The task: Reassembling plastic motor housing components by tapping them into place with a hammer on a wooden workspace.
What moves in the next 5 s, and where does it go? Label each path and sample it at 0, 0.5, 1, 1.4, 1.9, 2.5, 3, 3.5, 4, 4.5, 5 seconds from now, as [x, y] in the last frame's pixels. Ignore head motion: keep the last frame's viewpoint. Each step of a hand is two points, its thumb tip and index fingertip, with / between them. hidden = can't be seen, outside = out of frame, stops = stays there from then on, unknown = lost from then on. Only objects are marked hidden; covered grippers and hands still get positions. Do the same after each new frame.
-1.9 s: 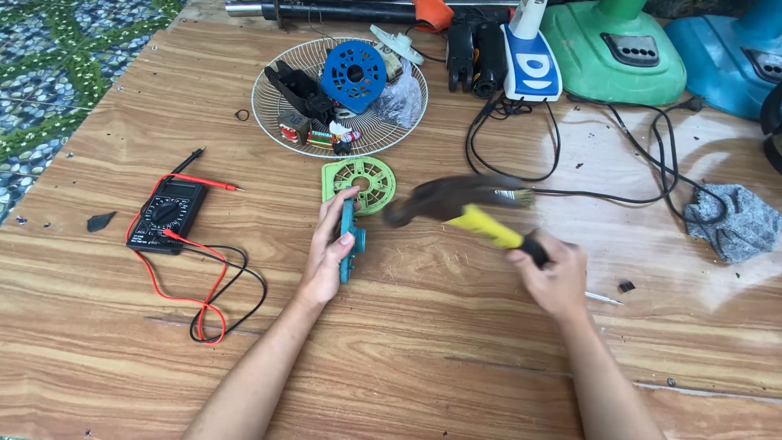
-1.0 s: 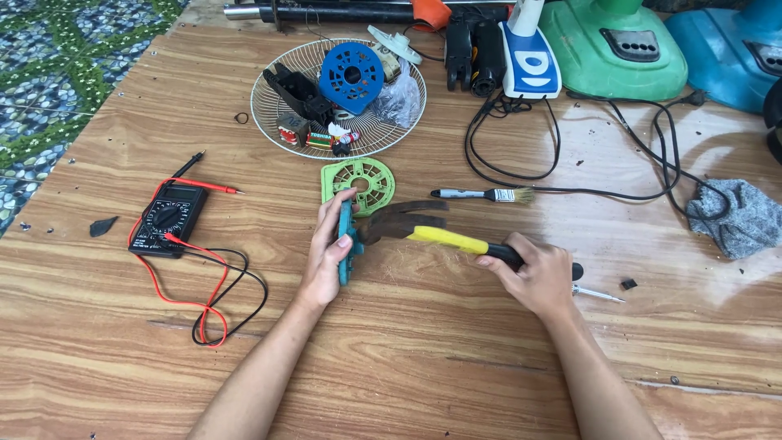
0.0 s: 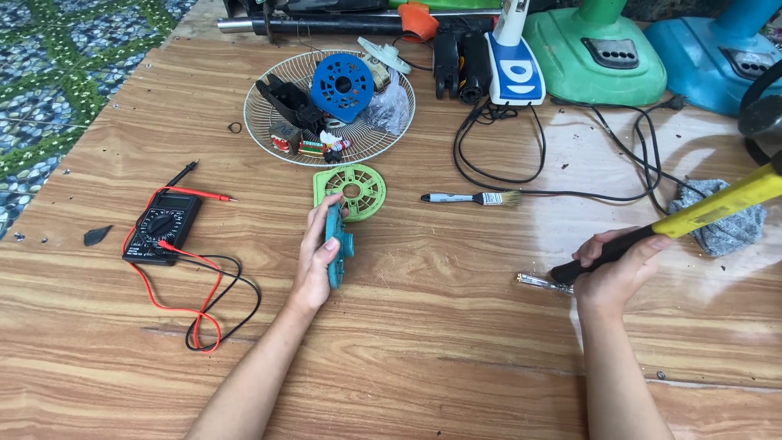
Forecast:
claw hammer with yellow and black handle: [721, 205] [668, 190] [502, 211] [453, 225] [443, 240] [471, 223] [650, 188] [693, 201] [678, 189] [574, 194] [447, 236]
right hand: [670, 245]/[610, 241] [628, 236]/[578, 242] [519, 242]/[523, 255] [480, 245]/[503, 254] [472, 256]/[496, 259] [491, 244]/[507, 257] [619, 234]/[572, 240] [652, 240]/[596, 240] [634, 233]/[582, 239] [565, 235]/[540, 245] [472, 255]/[496, 258]

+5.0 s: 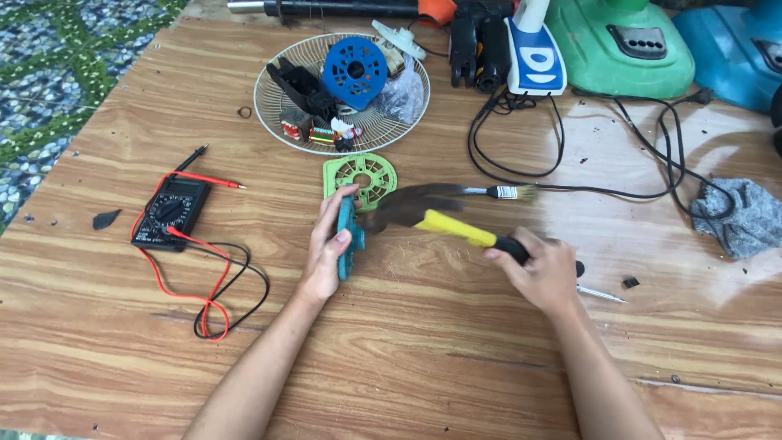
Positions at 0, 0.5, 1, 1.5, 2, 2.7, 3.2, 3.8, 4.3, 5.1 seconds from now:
claw hammer with yellow and black handle: [459, 229] [451, 242] [482, 219] [748, 219] [725, 195] [461, 230] [450, 243] [474, 221] [724, 200] [686, 183]
right hand: [485, 249]/[510, 253] [479, 257]/[505, 259] [500, 240]/[517, 252] [713, 251]/[638, 243] [670, 238]/[611, 238] [488, 248]/[510, 252] [476, 257]/[505, 262] [497, 242]/[516, 253] [671, 242]/[610, 240] [641, 233]/[590, 238]

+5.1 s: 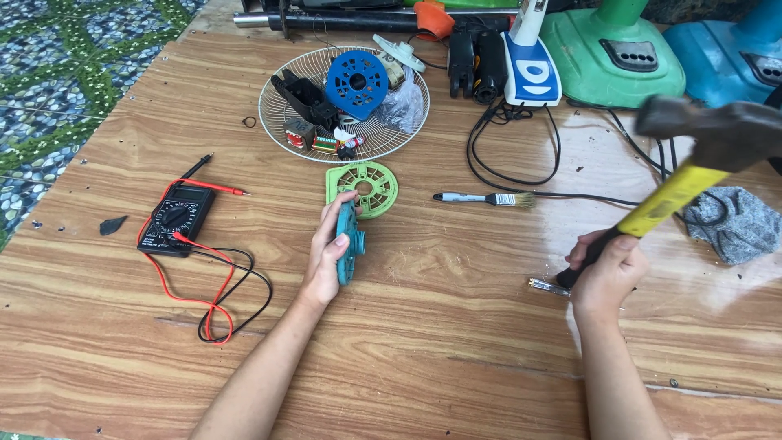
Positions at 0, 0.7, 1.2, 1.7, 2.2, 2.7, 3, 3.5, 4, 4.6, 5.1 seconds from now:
claw hammer with yellow and black handle: [678, 191] [457, 233] [448, 248] [515, 210] [717, 208] [697, 199] [608, 187] [459, 226] [452, 247] [471, 250] [475, 238]
teal plastic motor housing cover: [348, 242] [349, 242] [348, 242] [349, 242] [347, 241] [348, 241] [349, 240] [348, 242] [349, 241] [335, 229] [318, 217]
left hand: [348, 243]/[357, 193] [349, 239]/[356, 189] [349, 239]/[356, 189] [347, 239]/[355, 189] [347, 239]/[354, 191] [348, 240]/[355, 190] [349, 240]/[356, 189] [347, 236]/[357, 189] [348, 235]/[357, 189] [303, 208]/[319, 219] [285, 199]/[298, 200]
right hand: [635, 238]/[586, 244] [484, 252]/[505, 256] [477, 262]/[504, 265] [528, 240]/[533, 256] [668, 251]/[608, 247] [654, 242]/[597, 242] [591, 229]/[563, 242] [487, 246]/[506, 256] [479, 259]/[503, 263] [488, 263]/[514, 264] [500, 253]/[528, 253]

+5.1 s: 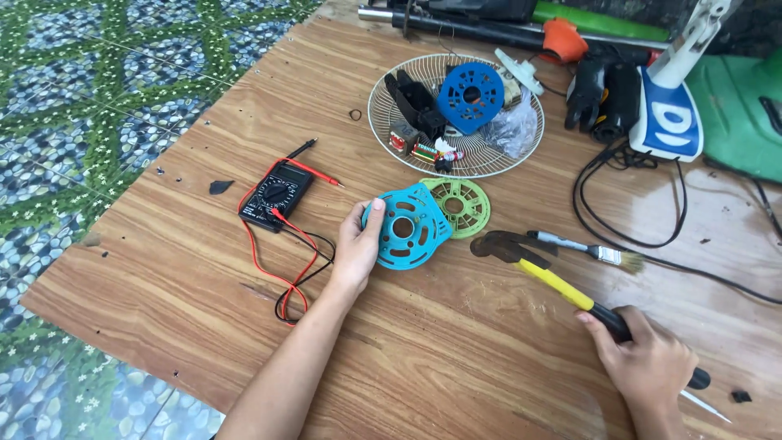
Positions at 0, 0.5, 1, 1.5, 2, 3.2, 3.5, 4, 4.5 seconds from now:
claw hammer with yellow and black handle: [560, 287] outside [670, 380] [519, 369] [531, 378] outside [759, 282] [594, 263] [546, 291]
teal plastic motor housing cover: [404, 227] [451, 267] [470, 287] [472, 296] [475, 298] [464, 269] [462, 269] [459, 272] [456, 275]
left hand: [379, 204]/[388, 206] [438, 243]/[439, 245] [445, 273]/[444, 241] [454, 285]/[439, 266] [455, 287]/[439, 271] [441, 262]/[434, 248] [438, 260]/[432, 249] [431, 263]/[427, 259] [457, 321]/[446, 233]
right hand: [587, 312]/[620, 320] [770, 333]/[710, 344] outside outside/[506, 437] outside [695, 278]/[689, 303] [680, 297]/[682, 319] [593, 295]/[620, 315] [563, 319]/[593, 327]

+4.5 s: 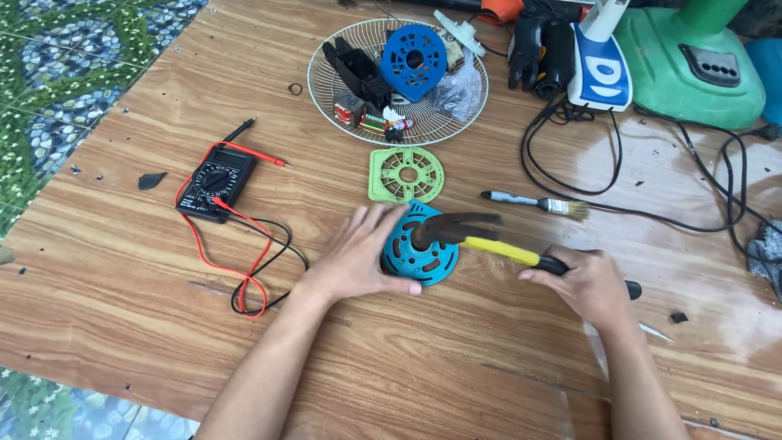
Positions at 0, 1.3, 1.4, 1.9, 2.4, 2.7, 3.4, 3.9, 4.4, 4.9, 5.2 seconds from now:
claw hammer with yellow and black handle: [507, 251] [685, 218] [750, 226] outside outside [776, 234] [521, 244] [512, 253] [569, 222] outside outside
left hand: [426, 290]/[407, 205] [424, 294]/[414, 218] stops
right hand: [524, 274]/[552, 278] [664, 250]/[636, 268] [715, 261]/[658, 270] [760, 269]/[691, 267] outside/[707, 277] [734, 267]/[672, 269] [543, 264]/[567, 276] [533, 270]/[562, 277] [583, 252]/[594, 270] outside/[705, 279] outside/[715, 281]

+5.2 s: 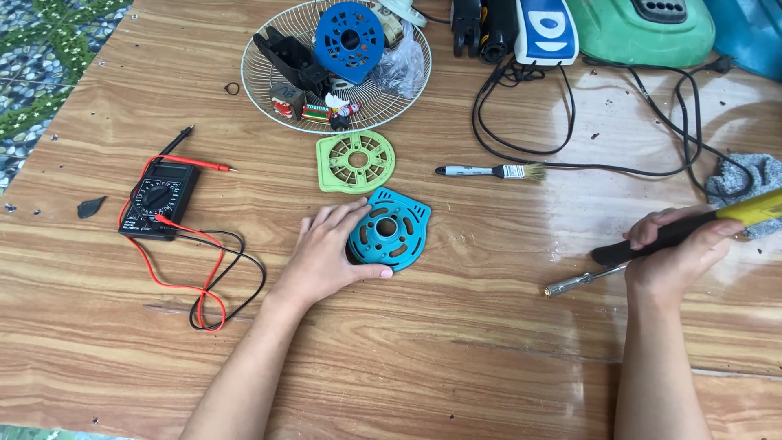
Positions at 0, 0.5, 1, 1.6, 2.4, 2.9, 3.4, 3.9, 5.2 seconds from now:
claw hammer with yellow and black handle: [748, 211] [619, 187] [483, 229] [477, 233] [471, 227] [473, 235] [466, 218] [470, 218] [709, 226]
teal plastic motor housing cover: [387, 230] [387, 230] [386, 230] [386, 230] [384, 230] [383, 228] [384, 230] [388, 229] [386, 209]
left hand: [390, 280]/[369, 207] [391, 281]/[368, 207] [389, 275]/[368, 208] [390, 274]/[369, 207] [387, 276]/[367, 208] [386, 277]/[365, 208] [386, 279]/[366, 204] [389, 278]/[368, 203] [379, 240]/[347, 171]
right hand: [737, 232]/[667, 227] [603, 220]/[586, 227] [500, 242]/[523, 243] [494, 244]/[521, 245] [490, 241]/[521, 240] [491, 249]/[521, 247] [481, 241]/[517, 236] [485, 241]/[520, 230] [707, 234]/[645, 236]

